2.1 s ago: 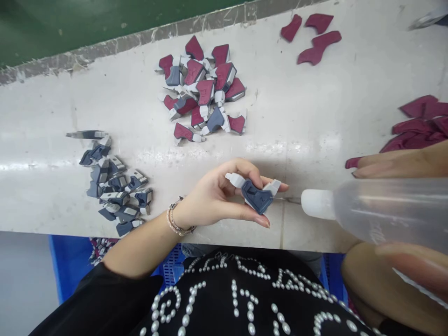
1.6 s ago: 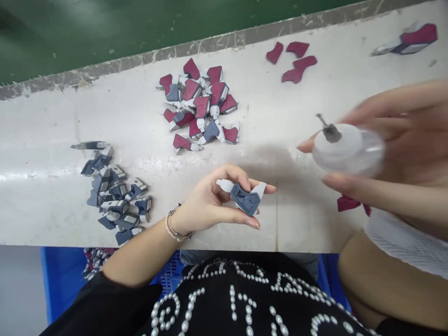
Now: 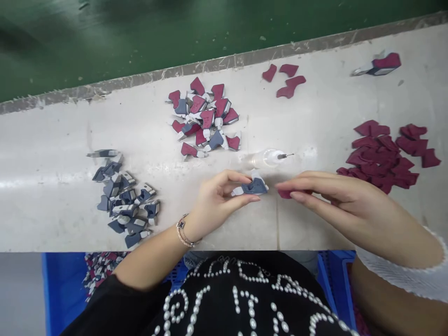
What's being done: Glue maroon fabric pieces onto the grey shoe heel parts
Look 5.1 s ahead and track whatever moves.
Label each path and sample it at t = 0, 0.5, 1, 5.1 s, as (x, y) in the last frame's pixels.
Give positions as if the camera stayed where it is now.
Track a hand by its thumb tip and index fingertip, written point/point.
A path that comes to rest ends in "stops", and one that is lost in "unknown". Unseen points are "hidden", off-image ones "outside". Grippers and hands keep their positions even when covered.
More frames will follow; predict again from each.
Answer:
grey shoe heel part: (253, 186) (254, 190) (260, 201) (262, 218)
maroon fabric piece: (286, 193) (257, 219) (266, 221) (273, 165)
left hand: (261, 203)/(250, 185) (259, 206)/(252, 187) (263, 217)/(256, 197) (254, 229)/(266, 208)
right hand: (292, 196)/(278, 188) (261, 217)/(259, 224) (279, 219)/(280, 224) unknown

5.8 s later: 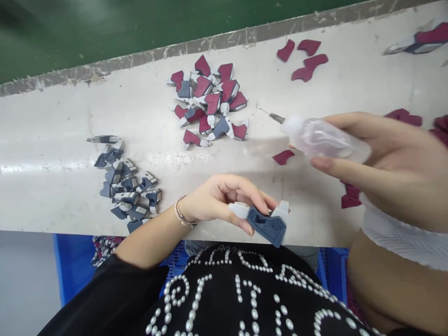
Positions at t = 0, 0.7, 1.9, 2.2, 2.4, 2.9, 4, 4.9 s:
grey shoe heel part: (265, 224) (257, 182) (251, 170) (250, 170) (249, 169) (251, 167) (256, 179) (257, 184)
maroon fabric piece: (283, 157) (283, 157) (257, 183) (251, 174) (252, 173) (253, 170) (258, 184) (257, 192)
left hand: (244, 249)/(263, 211) (262, 203)/(253, 179) (253, 182)/(247, 168) (254, 181)/(251, 168) (257, 182)/(252, 169) (258, 183)/(253, 166) (260, 195)/(262, 178) (263, 199)/(253, 190)

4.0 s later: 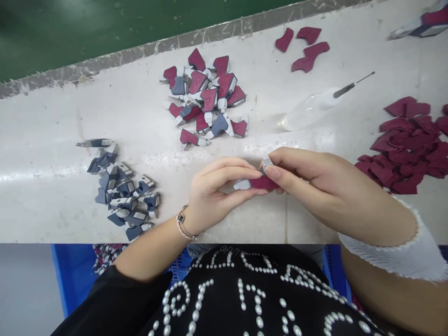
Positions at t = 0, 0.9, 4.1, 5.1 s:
clear glue bottle with needle tip: (315, 106) (315, 106) hidden (395, 162)
grey shoe heel part: (260, 178) (263, 183) (195, 124) (195, 124)
maroon fabric piece: (262, 184) (262, 192) (195, 121) (195, 121)
grey shoe heel part: (95, 143) (95, 143) (257, 155) (270, 173)
left hand: (265, 195)/(266, 177) (268, 199)/(256, 190) (273, 172)/(266, 150) (285, 190)/(280, 165)
right hand: (261, 168)/(282, 187) (281, 189)/(249, 173) (364, 171)/(345, 124) (319, 170)/(335, 159)

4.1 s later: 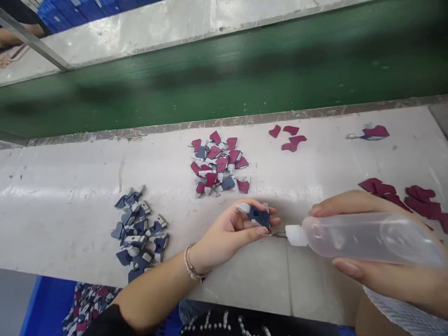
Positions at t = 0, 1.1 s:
clear glue bottle with needle tip: (364, 238) (339, 246)
grey shoe heel part: (257, 216) (269, 232)
left hand: (269, 232)/(264, 211) (279, 250)/(275, 226)
right hand: (321, 247)/(311, 210) (297, 241)/(309, 232)

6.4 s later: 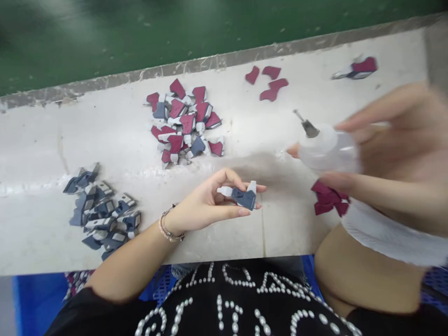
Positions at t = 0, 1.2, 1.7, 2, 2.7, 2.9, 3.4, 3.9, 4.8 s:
clear glue bottle with needle tip: (329, 151) (260, 150) stops
grey shoe heel part: (242, 196) (242, 192) (235, 187) (238, 183) (238, 185) (237, 184) (239, 184) (243, 192) (246, 198)
maroon fabric piece: hidden (348, 159) (242, 199) (240, 191) (241, 187) (240, 185) (242, 187) (247, 196) (246, 205)
left hand: (247, 214)/(241, 193) (255, 206)/(236, 189) (246, 202)/(235, 187) (243, 196)/(237, 182) (246, 198)/(239, 186) (246, 197)/(238, 185) (248, 203)/(241, 187) (250, 209)/(247, 194) (257, 216)/(249, 211)
right hand: (303, 168)/(330, 130) (335, 167)/(333, 163) (247, 202)/(250, 201) (244, 194)/(256, 195) (246, 188)/(254, 191) (244, 186)/(254, 188) (242, 185)/(252, 178) (247, 180)/(250, 196) (258, 207)/(226, 187)

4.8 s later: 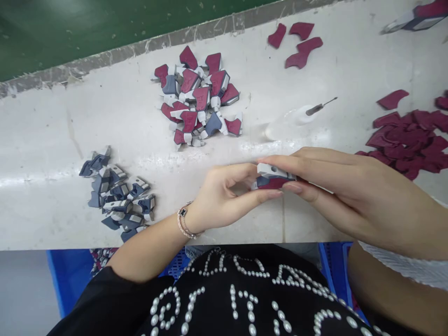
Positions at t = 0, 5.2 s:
grey shoe heel part: (272, 176) (227, 115)
maroon fabric piece: (273, 185) (228, 110)
left hand: (284, 197)/(274, 192) (276, 194)/(252, 160)

